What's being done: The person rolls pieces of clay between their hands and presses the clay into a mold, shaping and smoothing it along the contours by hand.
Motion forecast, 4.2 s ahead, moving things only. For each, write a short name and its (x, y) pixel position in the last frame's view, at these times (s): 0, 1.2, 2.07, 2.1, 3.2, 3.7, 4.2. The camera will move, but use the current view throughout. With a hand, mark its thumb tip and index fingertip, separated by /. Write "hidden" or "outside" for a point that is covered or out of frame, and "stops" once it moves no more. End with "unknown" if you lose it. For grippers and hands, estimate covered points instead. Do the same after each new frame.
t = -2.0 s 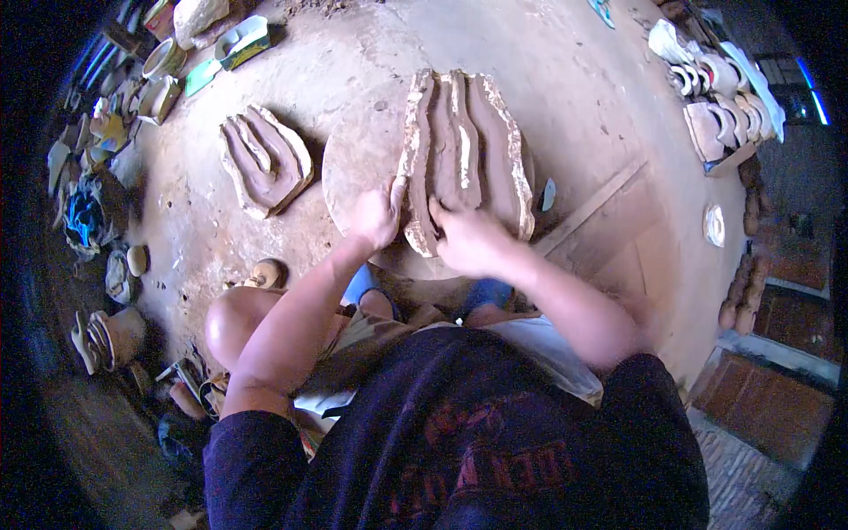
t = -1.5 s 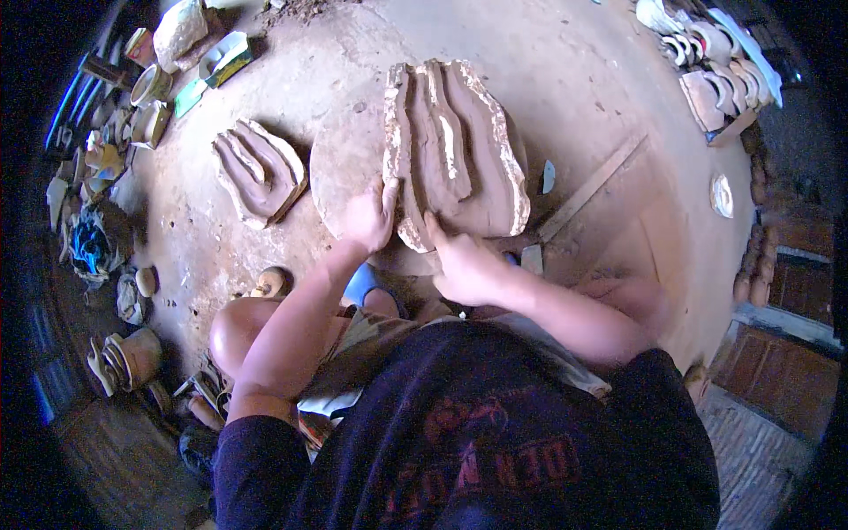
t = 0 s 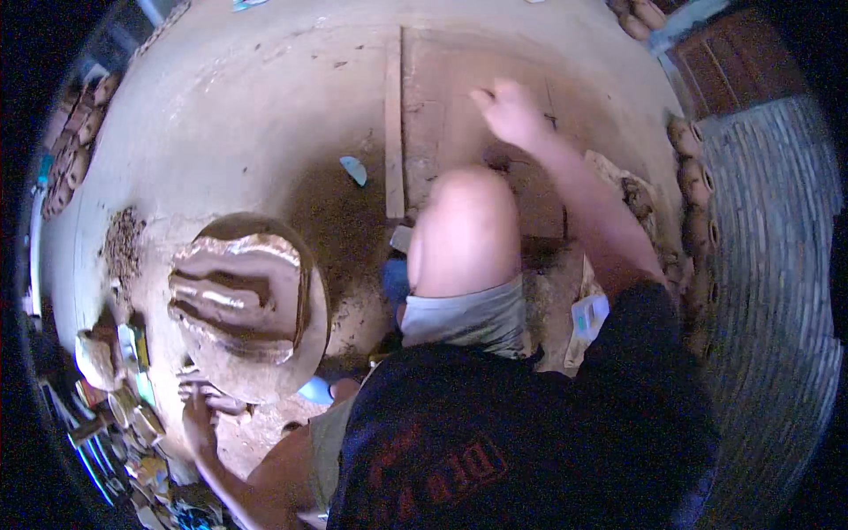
short roll of brown clay: hidden (501, 160) (261, 289) (254, 288) (216, 375) (251, 392) (260, 346)
left hand: (198, 387)/(212, 395) (224, 453)/(243, 456) (200, 279)/(219, 250) (205, 283)/(221, 252) (207, 382)/(188, 330) (214, 382)/(209, 328) (239, 347)/(258, 328)
right hand: (472, 99)/(479, 101) (492, 190)/(506, 189) (319, 172)/(326, 157) (291, 212)/(297, 180) (233, 441)/(180, 337) (234, 415)/(199, 336) (273, 352)/(257, 332)

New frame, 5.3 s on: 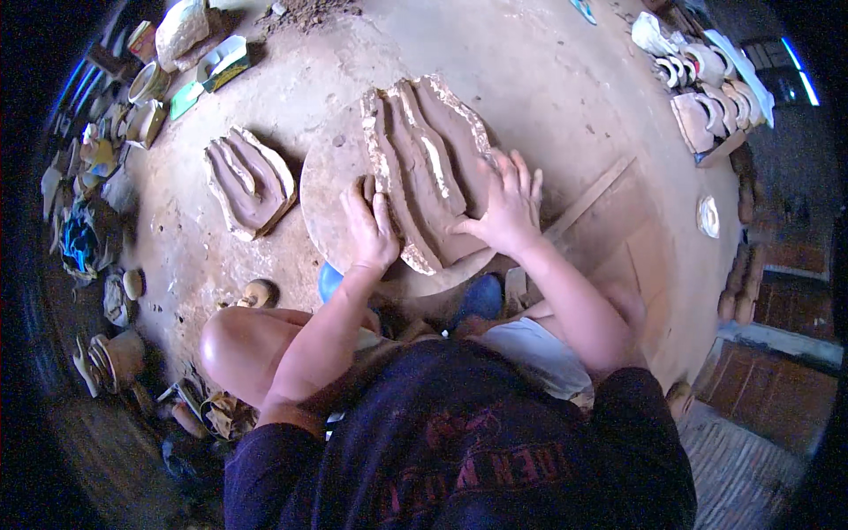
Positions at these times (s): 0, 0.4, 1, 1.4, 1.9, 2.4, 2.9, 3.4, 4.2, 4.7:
right hand: (459, 227)/(483, 163) (447, 234)/(439, 146) (444, 244)/(448, 165) (442, 232)/(467, 161) (437, 210)/(470, 144) (448, 237)/(468, 161) (459, 234)/(461, 145) unknown

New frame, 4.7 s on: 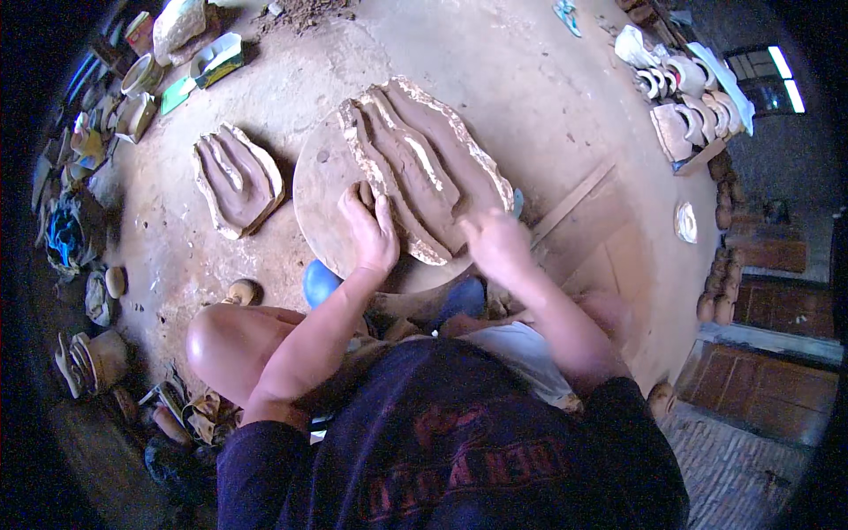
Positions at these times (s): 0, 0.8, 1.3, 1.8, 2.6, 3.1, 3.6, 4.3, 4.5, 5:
round turntable: (394, 197) (390, 200) (393, 199) (407, 196) (395, 203) (397, 201) (404, 196) (408, 200) (412, 202) (415, 205)
short roll of brown clay: (366, 195) (364, 190) (340, 180) (439, 252) (358, 205) (361, 206) (371, 210) (382, 212) (379, 212) (384, 218)
left hand: (383, 200)/(360, 184) (380, 197)/(354, 177) (354, 177)/(351, 168) (455, 254)/(445, 268) (386, 218)/(346, 192) (383, 220)/(350, 191) (386, 222)/(359, 194) (399, 221)/(366, 196) (389, 221)/(370, 198) (408, 226)/(371, 197)
right hand: (467, 228)/(471, 227) (461, 261)/(442, 216) (482, 246)/(486, 212) (450, 272)/(455, 249) (424, 271)/(420, 256) (447, 273)/(440, 246) (479, 274)/(475, 227) (446, 293)/(437, 242) (489, 240)/(483, 231) (489, 225)/(492, 219)

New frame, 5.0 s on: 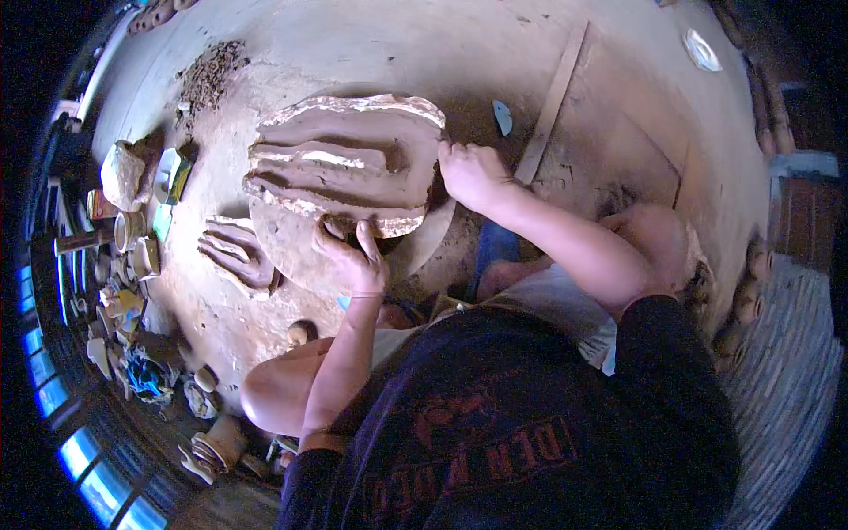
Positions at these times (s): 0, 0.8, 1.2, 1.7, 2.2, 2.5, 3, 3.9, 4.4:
large clay-lined plaster mold: (351, 162) (352, 167) (358, 169) (348, 167) (329, 163) (339, 156) (291, 187) (338, 192) (338, 192)
round turntable: (351, 204) (352, 195) (351, 194) (343, 199) (344, 197) (358, 190) (327, 188) (347, 190) (347, 190)
short roll of brown clay: (339, 229) (312, 232) (316, 229) (324, 227) hidden hidden hidden hidden hidden
left hand: (364, 223)/(318, 219) (321, 227)/(302, 222) (331, 224)/(298, 219) (340, 221)/(313, 218) (389, 241)/(414, 234) (304, 191)/(290, 169) (258, 147)/(252, 151) (208, 195)/(226, 220) (219, 200)/(238, 226)
right hand: (453, 167)/(453, 159) (438, 199)/(429, 179) (444, 233)/(404, 208) (453, 229)/(418, 186) (421, 263)/(408, 233) (646, 169)/(630, 160) (670, 408)/(674, 412) (658, 314)/(660, 316) (615, 204)/(620, 208)

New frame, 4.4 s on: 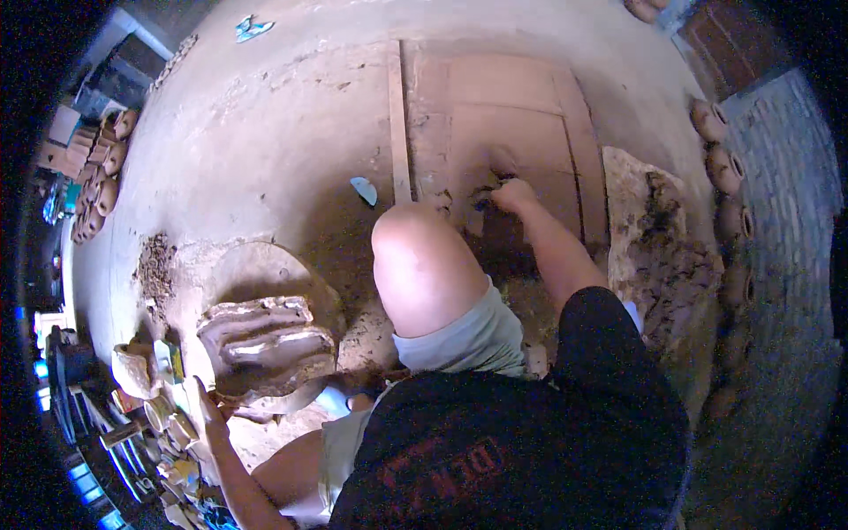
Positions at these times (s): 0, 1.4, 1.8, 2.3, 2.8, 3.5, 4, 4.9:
thin coil of brown clay: (484, 197) hidden hidden (205, 421) (215, 420) (212, 368) (210, 378) (228, 371)
left hand: (195, 381)/(218, 392) (164, 340)/(186, 302) (179, 398)/(176, 329) (180, 461)/(157, 377) (195, 468)/(164, 395) (213, 383)/(185, 363) (198, 400)/(184, 378) (233, 388)/(230, 379)
right hand: (492, 196)/(504, 193) (346, 124)/(346, 134) (207, 452)/(157, 365) (183, 402)/(172, 358) (187, 374)/(185, 361) (192, 367)/(196, 359) (184, 367)/(194, 366) (222, 375)/(227, 364)

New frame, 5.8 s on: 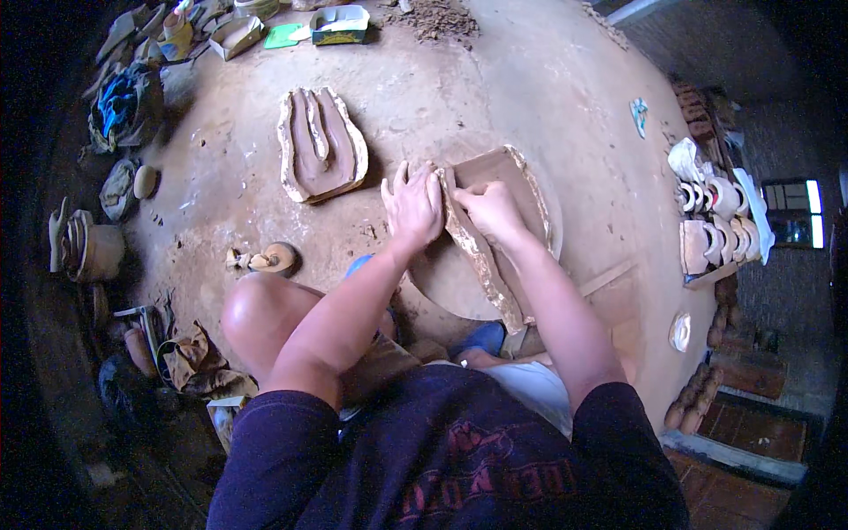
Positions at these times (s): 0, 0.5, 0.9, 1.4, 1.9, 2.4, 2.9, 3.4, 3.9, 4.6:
thin coil of brown clay: (460, 193) (467, 206) (477, 219) (484, 232) (492, 251) (495, 273) (501, 285) (505, 298) (507, 310) (513, 328)
right hand: (457, 195)/(461, 198) (463, 212)/(468, 210) (472, 225)/(476, 221) (481, 237)/(484, 235) (487, 255)/(490, 257) (488, 275)/(493, 273) (493, 289)/(496, 284) (497, 300)/(499, 295) (499, 312)/(505, 307) (507, 327)/(511, 325)

